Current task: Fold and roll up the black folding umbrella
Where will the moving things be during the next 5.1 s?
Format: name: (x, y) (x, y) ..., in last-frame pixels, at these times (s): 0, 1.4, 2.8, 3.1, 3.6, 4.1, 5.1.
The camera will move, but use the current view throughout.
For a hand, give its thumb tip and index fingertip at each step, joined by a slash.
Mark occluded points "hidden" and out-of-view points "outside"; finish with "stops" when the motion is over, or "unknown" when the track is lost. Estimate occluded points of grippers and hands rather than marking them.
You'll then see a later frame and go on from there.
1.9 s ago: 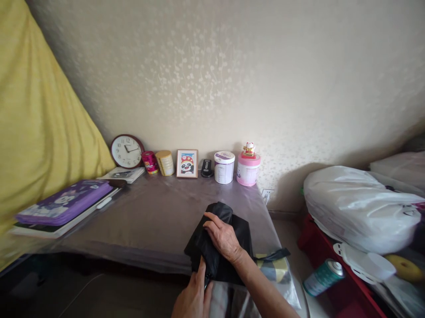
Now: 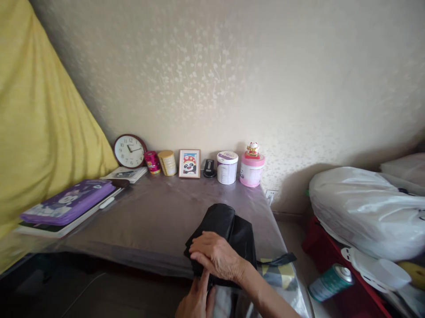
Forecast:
left hand: (209, 288)/(210, 266) (206, 282)/(204, 255) (206, 285)/(204, 258) (207, 284)/(206, 256) (207, 285)/(208, 263) (207, 284)/(208, 258) (206, 284)/(206, 264)
right hand: (192, 257)/(192, 257) (256, 242)/(248, 237) (208, 229)/(204, 229) (207, 228)/(204, 229) (205, 229)/(202, 226) (206, 232)/(204, 232) (197, 254)/(190, 250)

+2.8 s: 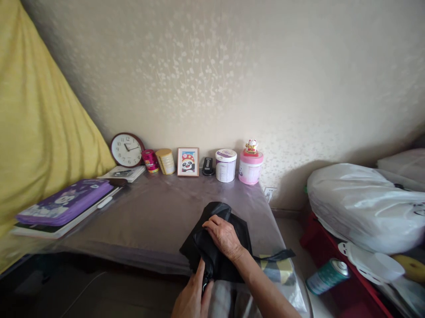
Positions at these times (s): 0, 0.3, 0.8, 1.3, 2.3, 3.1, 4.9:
left hand: (206, 282)/(204, 255) (207, 281)/(205, 253) (207, 282)/(207, 260) (207, 281)/(207, 256) (205, 281)/(206, 261) (205, 280)/(206, 254) (205, 271)/(200, 252)
right hand: (207, 226)/(203, 227) (206, 226)/(203, 227) (204, 226)/(202, 224) (206, 230)/(203, 230) (196, 252)/(189, 248) (255, 228)/(251, 225) (231, 228)/(223, 227)

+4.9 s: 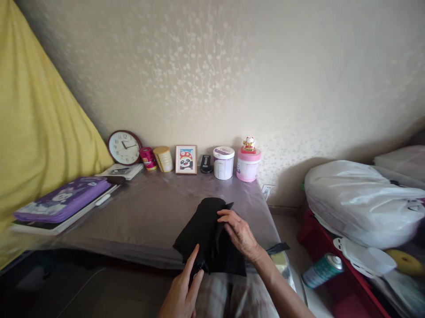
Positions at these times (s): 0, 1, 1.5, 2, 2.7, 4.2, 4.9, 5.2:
left hand: (201, 266)/(197, 247) (196, 272)/(200, 247) (195, 271)/(198, 253) (195, 271)/(199, 254) (196, 271)/(200, 255) (193, 264)/(194, 253) stops
right hand: (227, 223)/(218, 223) (196, 220)/(194, 222) (196, 222)/(192, 219) (213, 208)/(209, 203) (244, 215)/(238, 213) (237, 221)/(234, 211) (245, 226)/(243, 221) (239, 221)/(239, 219)

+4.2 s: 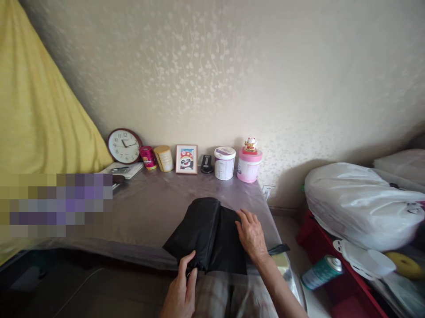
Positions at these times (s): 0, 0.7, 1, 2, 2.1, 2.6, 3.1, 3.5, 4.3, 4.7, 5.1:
left hand: (195, 265)/(195, 253) (193, 266)/(195, 254) (194, 265)/(194, 254) (194, 271)/(187, 248) (200, 274)/(190, 244) (197, 273)/(195, 247) (197, 276)/(196, 251) (196, 276)/(194, 247) (197, 273)/(190, 248) stops
right hand: (238, 222)/(235, 212) (247, 227)/(245, 221) (240, 222)/(240, 219) (203, 214)/(206, 205) (203, 215)/(205, 205) (203, 228)/(198, 225) (191, 232)/(187, 227) (227, 225)/(220, 222) (241, 229)/(237, 223) (239, 228)/(237, 221) (236, 221)/(235, 219)

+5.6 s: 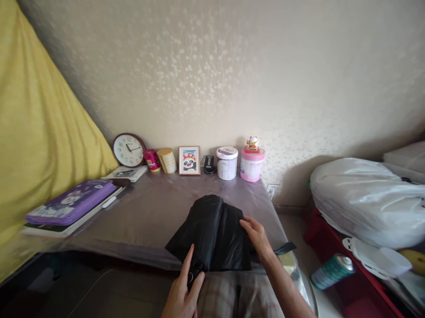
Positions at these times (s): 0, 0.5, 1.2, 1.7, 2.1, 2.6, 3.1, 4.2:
left hand: (203, 268)/(191, 249) (201, 275)/(196, 248) (201, 276)/(201, 248) (199, 276)/(195, 248) (197, 274)/(192, 248) (200, 268)/(189, 248) (199, 266)/(187, 247) (201, 269)/(190, 248)
right hand: (240, 220)/(238, 218) (217, 209)/(219, 204) (208, 215)/(206, 206) (208, 216)/(202, 210) (240, 213)/(235, 212) (225, 255)/(216, 255) (240, 225)/(236, 221) (235, 220)/(232, 215)

